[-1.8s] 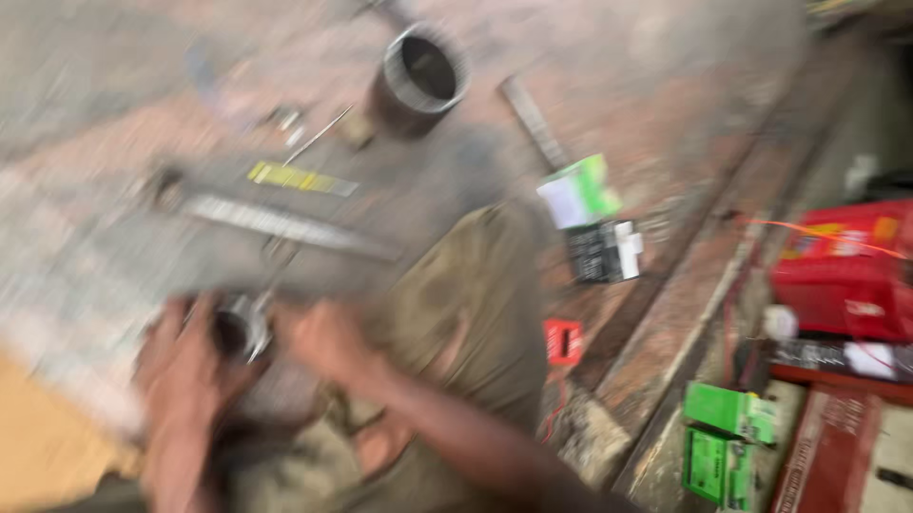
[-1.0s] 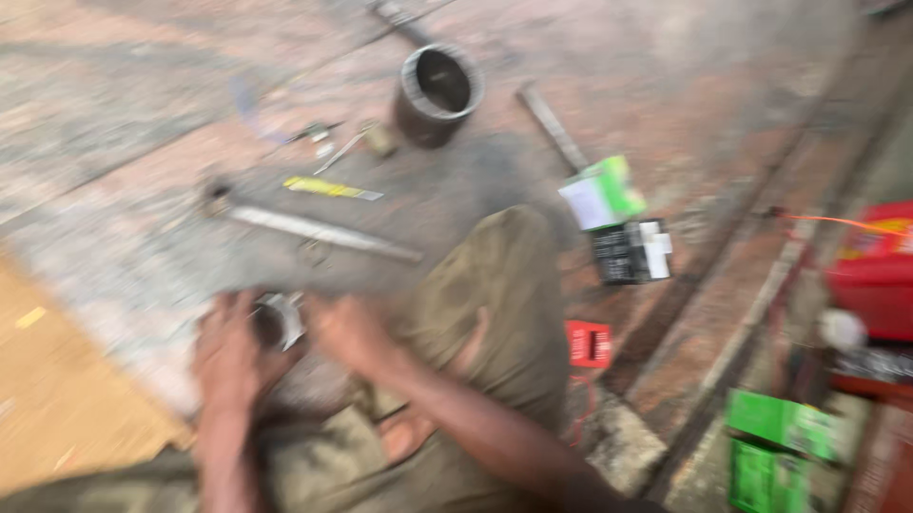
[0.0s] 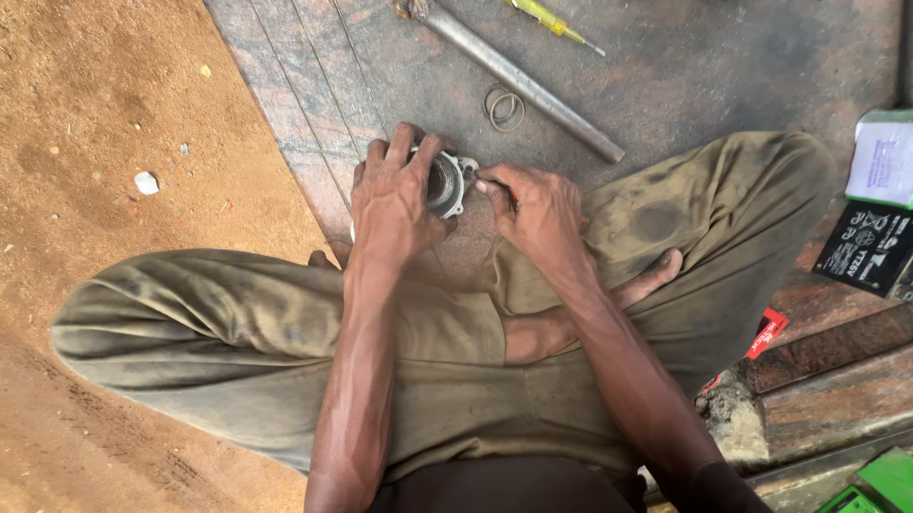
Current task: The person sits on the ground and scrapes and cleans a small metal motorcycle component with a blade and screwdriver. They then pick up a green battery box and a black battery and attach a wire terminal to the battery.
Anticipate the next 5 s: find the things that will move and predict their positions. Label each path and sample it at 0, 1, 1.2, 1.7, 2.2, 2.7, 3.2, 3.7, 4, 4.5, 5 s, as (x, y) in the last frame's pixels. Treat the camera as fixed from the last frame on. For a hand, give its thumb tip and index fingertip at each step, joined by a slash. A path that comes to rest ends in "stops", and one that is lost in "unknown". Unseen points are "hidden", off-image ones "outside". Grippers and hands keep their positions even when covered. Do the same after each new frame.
silver metal motorcycle housing: (445, 184) (432, 207) (429, 205) (425, 206) (427, 203) (434, 198) (439, 199) stops
red hacksaw blade: (509, 177) (530, 152) (538, 142) (532, 140) (524, 143) (536, 181) (534, 197) (533, 217) (534, 212) (528, 208) (526, 206)
left hand: (443, 222)/(444, 141) (440, 248)/(441, 177) (437, 246)/(437, 174) (433, 245)/(433, 178) (435, 247)/(435, 175) (436, 244)/(441, 171) (441, 240)/(446, 166) (449, 240)/(446, 165) (451, 236)/(447, 167) (448, 238)/(446, 165) (449, 242)/(446, 174)
right hand: (486, 188)/(482, 175) (484, 205)/(470, 208) (488, 198)/(471, 197) (479, 195)/(466, 198) (483, 198)/(467, 199) (482, 189)/(475, 180) (482, 196)/(474, 181) (486, 194)/(484, 185) (481, 196)/(481, 186) (483, 191)/(480, 179) (478, 190)/(476, 176)

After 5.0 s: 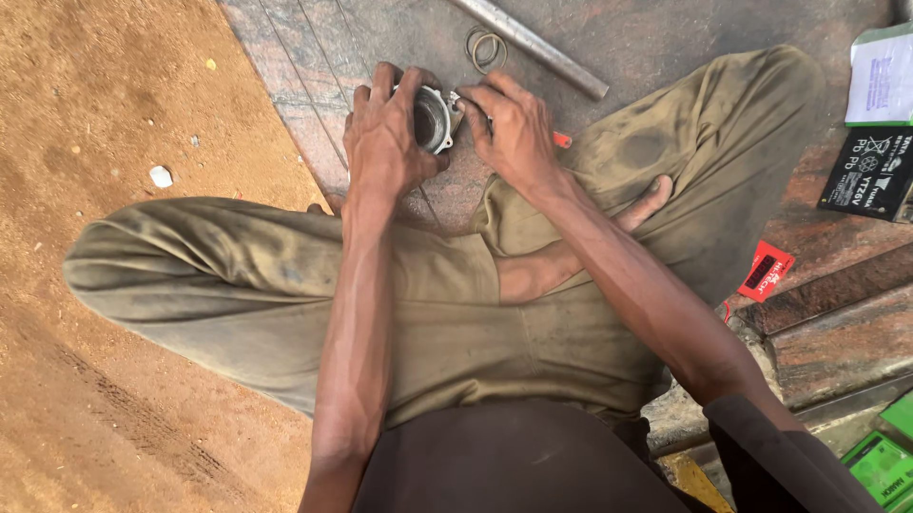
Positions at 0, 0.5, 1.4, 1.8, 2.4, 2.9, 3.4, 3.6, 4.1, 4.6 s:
silver metal motorcycle housing: (431, 118) (431, 119) (432, 117) (432, 120) (435, 121) (436, 122) (438, 120) (434, 111) (421, 81) (415, 78)
red hacksaw blade: (514, 121) (516, 118) (515, 122) (518, 128) (529, 91) (524, 86) (545, 90) (528, 104) (480, 89) (462, 109)
left hand: (440, 166)/(431, 88) (439, 165)/(429, 85) (440, 167)/(431, 87) (440, 169)/(434, 87) (440, 168)/(438, 89) (438, 170)/(438, 90) (440, 169)/(438, 90) (447, 153)/(430, 78) (442, 121)/(408, 43) (433, 120)/(401, 42)
right hand: (465, 106)/(462, 92) (469, 102)/(466, 88) (467, 107)/(462, 94) (467, 118)/(460, 101) (480, 111)/(467, 106) (474, 111)/(467, 101) (498, 104)/(489, 81) (499, 91)/(487, 70) (460, 75)/(459, 59) (445, 53)/(447, 38)

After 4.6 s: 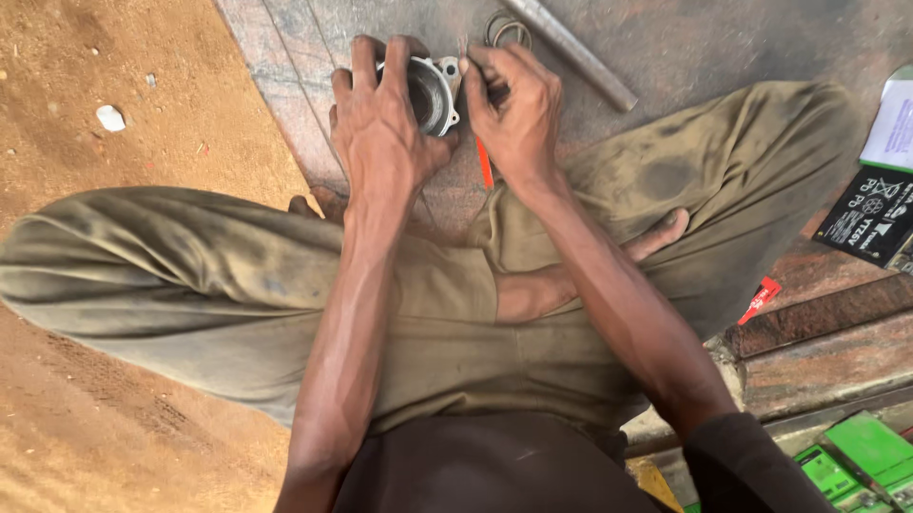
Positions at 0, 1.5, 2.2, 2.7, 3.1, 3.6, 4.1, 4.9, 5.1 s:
silver metal motorcycle housing: (428, 95) (432, 160) (424, 207) (415, 174) (414, 182) (410, 181) (411, 179) (388, 128) (342, 72)
red hacksaw blade: (479, 137) hidden (522, 145) (501, 99) (471, 142) (513, 152) (710, 17) hidden hidden
steel hammer with pipe handle: (553, 31) (553, 31) (553, 31) (553, 31) (553, 31) (553, 31) (553, 31) (490, 47) (477, 58)
left hand: (444, 142)/(416, 54) (444, 203)/(434, 123) (442, 261)/(418, 132) (437, 224)/(389, 102) (441, 239)/(407, 110) (436, 241)/(399, 120) (438, 236)/(396, 115) (410, 169)/(367, 91) (387, 108)/(297, 17)
right hand: (467, 72)/(471, 54) (473, 161)/(468, 132) (515, 148)/(521, 114) (511, 121)/(535, 79) (463, 144)/(466, 125) (503, 96)/(494, 95) outside (517, 115)/(546, 54) (512, 105)/(531, 57)

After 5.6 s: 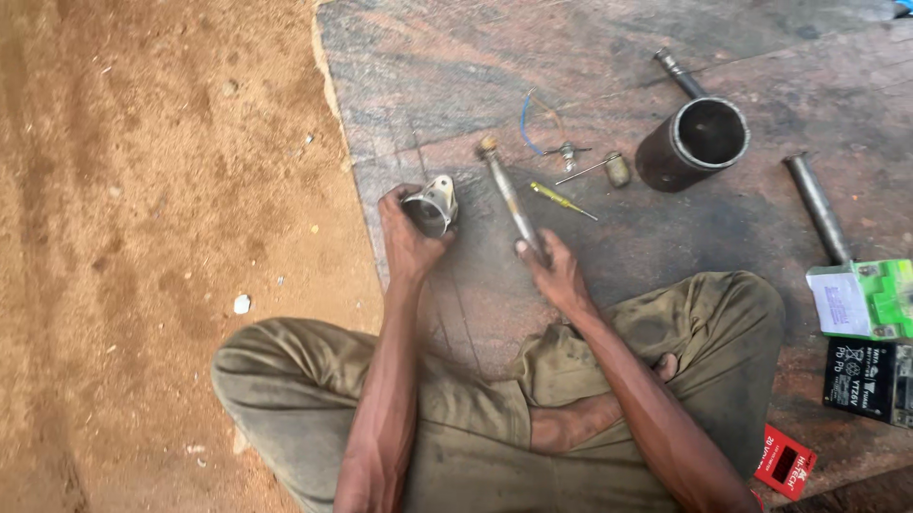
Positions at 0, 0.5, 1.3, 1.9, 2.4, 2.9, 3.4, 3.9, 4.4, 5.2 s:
silver metal motorcycle housing: (432, 208) (430, 224) (433, 246) (451, 254) (451, 259) (458, 260) (463, 271) (460, 270) (458, 271) (470, 257)
steel hammer with pipe handle: (514, 208) (499, 232) (498, 246) stops
yellow screwdriver: (562, 201) (562, 201) (571, 222) (510, 274) (499, 282) (491, 284) (489, 271) (487, 286) (505, 303) (485, 302)
left hand: (452, 228)/(410, 189) (416, 201)/(384, 189) (415, 203)/(418, 193) (444, 222)/(425, 222) (467, 228)/(436, 214) (462, 226)/(439, 209) (463, 233)/(446, 219) (457, 238)/(445, 223) (469, 257)/(462, 228) (484, 271)/(473, 238)
right hand: (521, 246)/(538, 229) (518, 266)/(529, 245) (557, 234)/(576, 204) (506, 284)/(512, 274) (485, 284)/(488, 266) (489, 290)/(491, 272) (490, 289)/(490, 267) (488, 296)/(489, 277) (495, 305)/(497, 295) (502, 304)/(507, 298)

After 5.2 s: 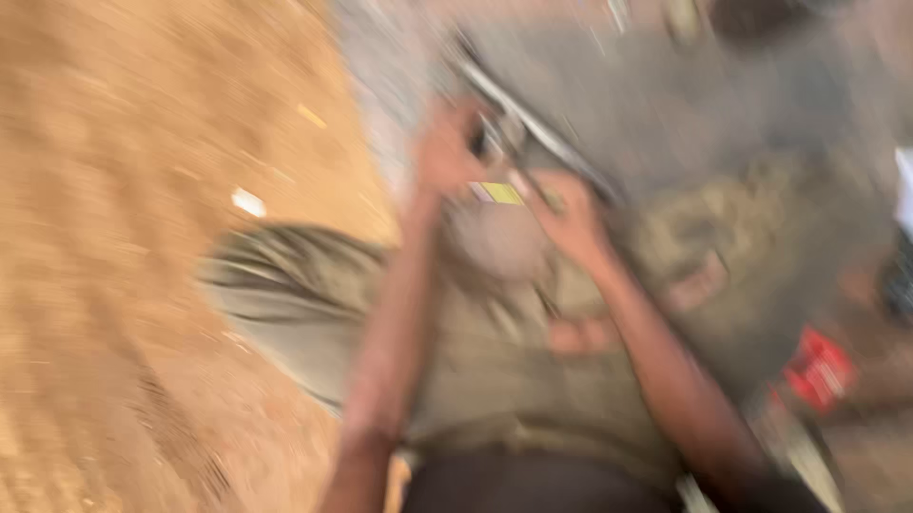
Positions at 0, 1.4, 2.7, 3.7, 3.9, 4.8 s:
silver metal motorcycle housing: (492, 138) (500, 195) (480, 177) (487, 189) (490, 190) (496, 190)
yellow screwdriver: (506, 194) (542, 207) (567, 211) (551, 236) stops
left hand: (508, 156)/(496, 111) (503, 175)/(467, 142) (508, 226)/(473, 140) (476, 231)/(494, 147) (475, 232)/(500, 151) (472, 230)/(506, 155)
right hand: (529, 197)/(535, 189) (534, 216)/(544, 193) (572, 216)/(587, 199) (546, 242)/(558, 226) (540, 243)/(553, 228) (544, 229)/(561, 239)

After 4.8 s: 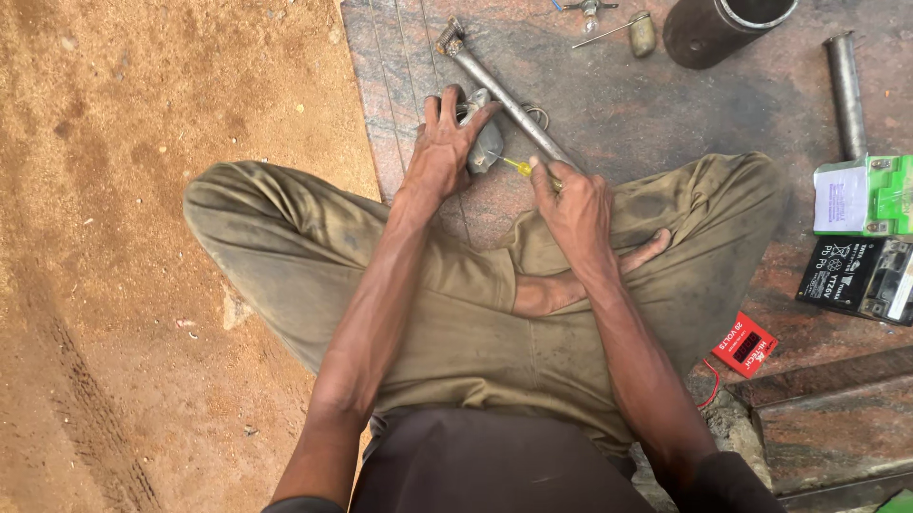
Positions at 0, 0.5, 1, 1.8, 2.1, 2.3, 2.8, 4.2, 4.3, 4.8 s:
silver metal motorcycle housing: (484, 137) (486, 138) (478, 136) (477, 135) (470, 155) (471, 153) (471, 153) (473, 169) stops
yellow screwdriver: (534, 174) (529, 173) (535, 173) (519, 171) (511, 189) (497, 171) (491, 169) (517, 196) (518, 196) (506, 186)
left hand: (457, 179)/(497, 101) (451, 173)/(499, 106) (473, 188)/(479, 90) (482, 186)/(463, 72) (480, 194)/(469, 108) (482, 190)/(465, 115) (479, 190)/(467, 114) (485, 113)/(467, 110) (479, 112)/(462, 118) (474, 100)/(458, 132)
right hand: (529, 163)/(543, 180) (525, 181)/(533, 170) (525, 174)/(535, 165) (519, 184)/(516, 159) (509, 197)/(507, 172) (501, 190)/(498, 164) (498, 187)/(492, 159) (511, 196)/(509, 171) (513, 200)/(511, 178) (504, 198)/(500, 176)

